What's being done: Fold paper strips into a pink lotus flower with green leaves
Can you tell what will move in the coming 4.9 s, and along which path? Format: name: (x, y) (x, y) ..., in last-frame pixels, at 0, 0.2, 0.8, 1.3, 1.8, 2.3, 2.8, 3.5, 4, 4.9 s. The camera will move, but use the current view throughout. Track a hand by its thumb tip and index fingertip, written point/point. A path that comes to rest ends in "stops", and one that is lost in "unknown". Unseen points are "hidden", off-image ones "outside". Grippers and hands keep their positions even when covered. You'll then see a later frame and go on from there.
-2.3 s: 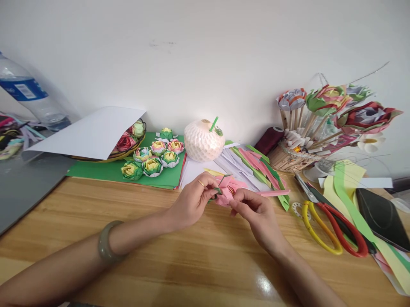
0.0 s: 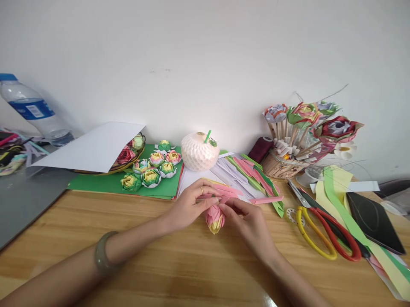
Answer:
pink paper lotus flower with green leaves: (215, 217) (216, 218) (223, 210) (220, 214) (218, 221) (216, 222) (216, 224) (218, 216) (218, 207) (216, 207)
left hand: (217, 199)/(223, 197) (218, 202)/(230, 198) (215, 206)/(234, 197) (218, 209)/(225, 209) (221, 203)/(215, 206) (219, 207)/(216, 207) (219, 209)/(213, 208) (218, 204)/(224, 199) (214, 199)/(216, 202) (207, 197)/(209, 200)
right hand: (221, 204)/(217, 211) (223, 208)/(219, 206) (230, 207)/(229, 203) (223, 208)/(229, 213) (221, 207)/(222, 209) (219, 207)/(220, 208) (219, 209)/(223, 214) (228, 206)/(226, 211) (223, 201)/(223, 212) (224, 203)/(228, 217)

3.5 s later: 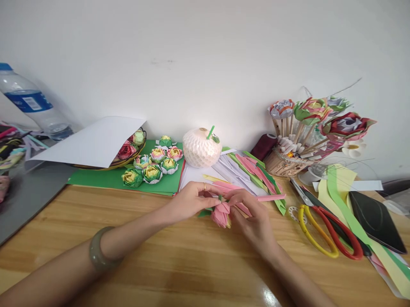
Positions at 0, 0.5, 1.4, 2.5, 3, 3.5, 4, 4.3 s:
pink paper lotus flower with green leaves: (220, 213) (221, 204) (219, 205) (219, 193) (216, 194) (218, 200) (217, 203) (220, 204)
left hand: (221, 201)/(227, 197) (216, 196)/(219, 199) (210, 194)/(213, 197) (201, 170)/(214, 173) (225, 212)/(224, 185) (225, 217)/(221, 176) (219, 215)/(225, 181) (222, 230)/(228, 178)
right hand: (231, 204)/(229, 209) (226, 198)/(226, 209) (227, 200)/(231, 215) (237, 193)/(239, 198) (230, 195)/(232, 199) (217, 213)/(219, 187) (218, 211)/(218, 197) (219, 214)/(220, 196)

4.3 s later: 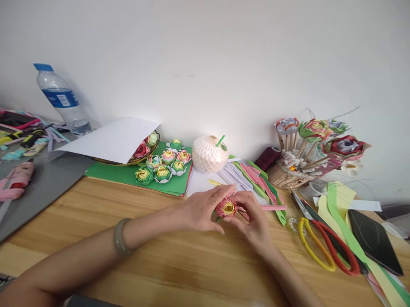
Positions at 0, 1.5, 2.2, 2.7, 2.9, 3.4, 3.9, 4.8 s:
pink paper lotus flower with green leaves: (226, 208) (224, 210) (221, 218) (222, 221) (219, 222) (217, 227) (212, 226) (215, 222)
left hand: (226, 233)/(235, 184) (225, 198)/(221, 206) (227, 204)/(230, 208) (223, 206)/(227, 206) (223, 207)/(222, 207) (221, 212)/(219, 207) (214, 209)/(217, 211) (223, 187)/(221, 204)
right hand: (225, 217)/(227, 200) (238, 210)/(231, 211) (237, 208)/(226, 197) (225, 203)/(222, 202) (224, 203)/(224, 208) (222, 208)/(221, 213) (223, 211)/(217, 212) (223, 209)/(218, 208)

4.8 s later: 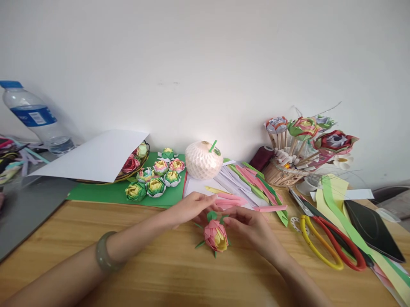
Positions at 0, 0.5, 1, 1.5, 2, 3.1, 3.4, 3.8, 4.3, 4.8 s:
pink paper lotus flower with green leaves: (215, 235) (215, 236) (215, 240) (217, 237) (225, 250) (224, 225) (225, 228) (221, 238) (221, 242) (221, 238)
left hand: (220, 196)/(220, 213) (220, 209)/(214, 223) (223, 211)/(207, 225) (221, 217)/(222, 220) (228, 236)/(234, 230) (222, 213)/(223, 207) (225, 217)/(232, 214) (223, 220)/(222, 222) (217, 221)/(222, 222) (218, 216)/(221, 217)
right hand: (223, 219)/(217, 218) (223, 218)/(213, 212) (222, 219)/(219, 221) (227, 217)/(234, 232) (226, 222)/(234, 237) (235, 223)/(225, 211) (233, 221)/(232, 222) (227, 220)/(226, 220) (229, 222)/(221, 218) (226, 221)/(221, 222)

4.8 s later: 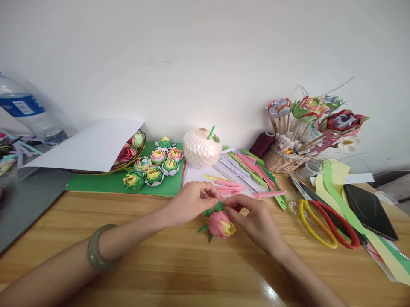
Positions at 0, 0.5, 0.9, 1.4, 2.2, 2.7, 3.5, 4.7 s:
pink paper lotus flower with green leaves: (220, 223) (220, 211) (216, 224) (214, 227) (216, 225) (217, 224) (213, 222) (212, 224)
left hand: (217, 202)/(220, 203) (215, 195)/(213, 194) (221, 194)/(223, 205) (218, 209)/(222, 210) (219, 208)/(218, 205) (216, 207)/(217, 207) (203, 204)/(203, 205) (221, 208)/(220, 210)
right hand: (225, 207)/(220, 208) (233, 192)/(226, 190) (224, 205)/(217, 202) (220, 206)/(225, 214) (223, 206)/(224, 211) (225, 206)/(220, 208) (221, 206)/(219, 209) (222, 201)/(214, 198)

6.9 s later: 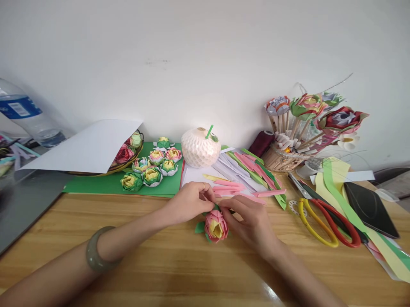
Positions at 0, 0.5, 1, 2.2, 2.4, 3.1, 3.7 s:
pink paper lotus flower with green leaves: (216, 225) (216, 217) (213, 227) (218, 218) (221, 218) (214, 223) (214, 225)
left hand: (213, 208)/(215, 205) (210, 203)/(212, 199) (221, 207)/(220, 208) (223, 208)/(221, 209) (223, 203)/(222, 205) (222, 206)/(219, 205) (216, 207)/(215, 205)
right hand: (224, 208)/(216, 207) (223, 201)/(216, 195) (221, 206)/(211, 201) (228, 207)/(221, 203) (229, 207)/(216, 194) (223, 206)/(227, 211) (224, 205)/(222, 211)

